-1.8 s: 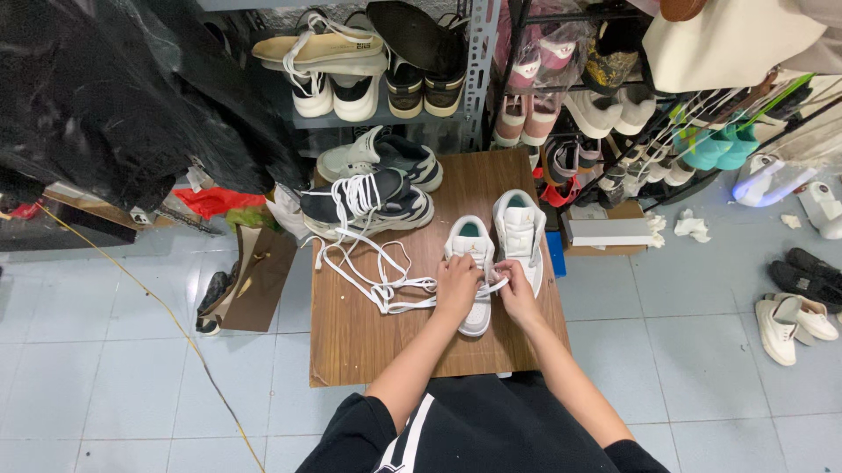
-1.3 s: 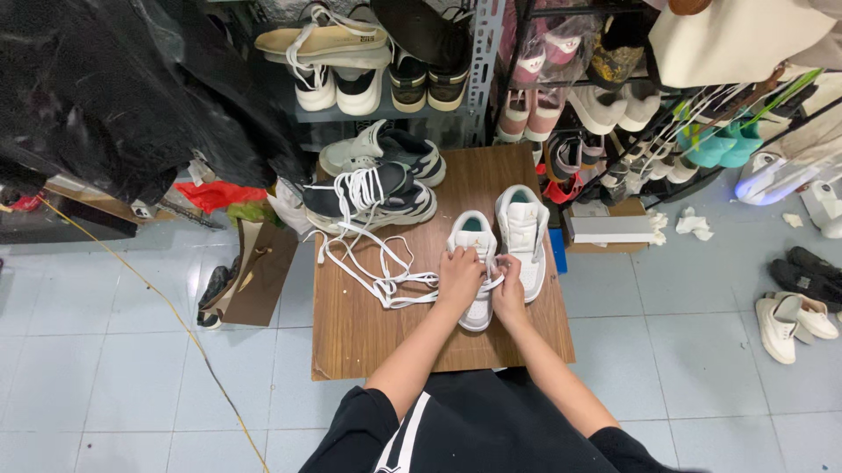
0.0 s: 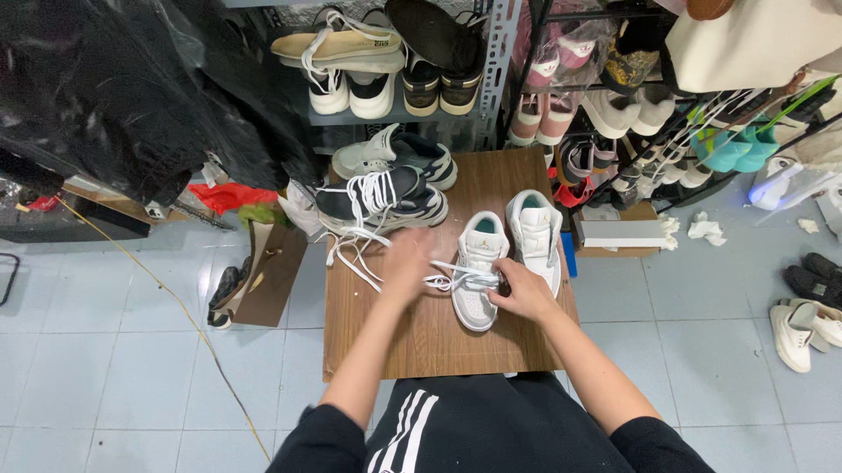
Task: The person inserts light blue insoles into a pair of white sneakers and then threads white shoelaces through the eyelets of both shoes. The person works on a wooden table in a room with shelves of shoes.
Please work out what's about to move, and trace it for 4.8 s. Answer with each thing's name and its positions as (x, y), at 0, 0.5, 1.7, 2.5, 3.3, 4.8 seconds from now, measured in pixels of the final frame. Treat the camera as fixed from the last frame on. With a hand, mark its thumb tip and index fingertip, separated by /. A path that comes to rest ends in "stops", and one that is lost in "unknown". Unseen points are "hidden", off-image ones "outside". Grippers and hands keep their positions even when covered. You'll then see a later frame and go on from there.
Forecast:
white shoelace: (454, 272) (464, 277) (492, 276) (469, 262) (446, 242) (483, 271)
left hand: (431, 248)/(430, 236) (453, 273)/(452, 267) (425, 255)/(431, 244) (442, 231)/(444, 220) (398, 196)/(396, 184) (459, 282)/(461, 264)
right hand: (489, 292)/(496, 267) (487, 291)/(495, 268) (706, 262)/(678, 243) (499, 282)/(493, 265) (482, 280)/(485, 273) (514, 273)/(507, 268)

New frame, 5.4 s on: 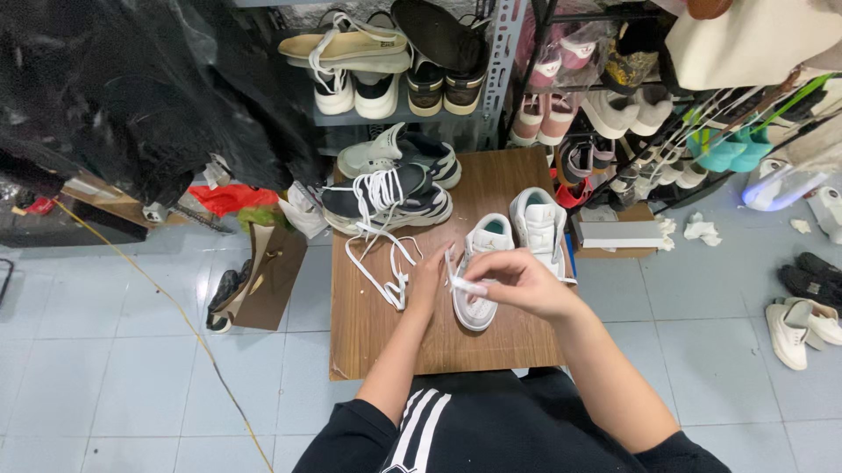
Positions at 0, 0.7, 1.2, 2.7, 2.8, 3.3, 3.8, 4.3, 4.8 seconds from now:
white shoelace: (460, 281) (458, 289) (456, 290) (487, 279) (497, 276) (494, 275) (482, 276) stops
left hand: (448, 259)/(452, 239) (464, 274)/(463, 269) (467, 279)/(465, 273) (474, 276)/(462, 269) (474, 276)/(461, 267) (453, 267)/(456, 257) (472, 273)/(465, 274) (472, 276)/(464, 266) (471, 278)/(468, 263)
right hand: (478, 292)/(465, 282) (486, 275)/(483, 270) (480, 281)/(478, 274) (627, 259)/(624, 257) (722, 251)/(725, 261) (596, 263)/(599, 251) (494, 286)/(494, 275) (491, 293)/(493, 288) (494, 283)/(500, 273)

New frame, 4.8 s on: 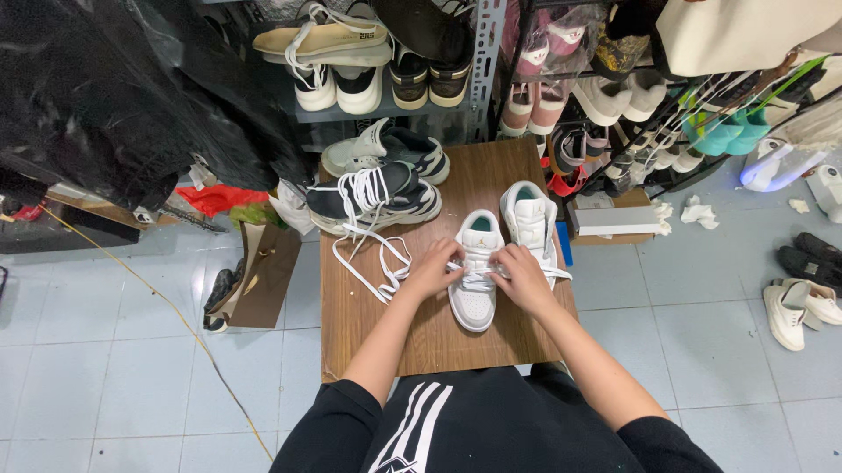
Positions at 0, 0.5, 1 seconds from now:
white shoelace: (478, 272) (495, 264) (506, 272)
right hand: (488, 277)/(493, 266) (526, 252)/(532, 248) (555, 267)/(560, 262)

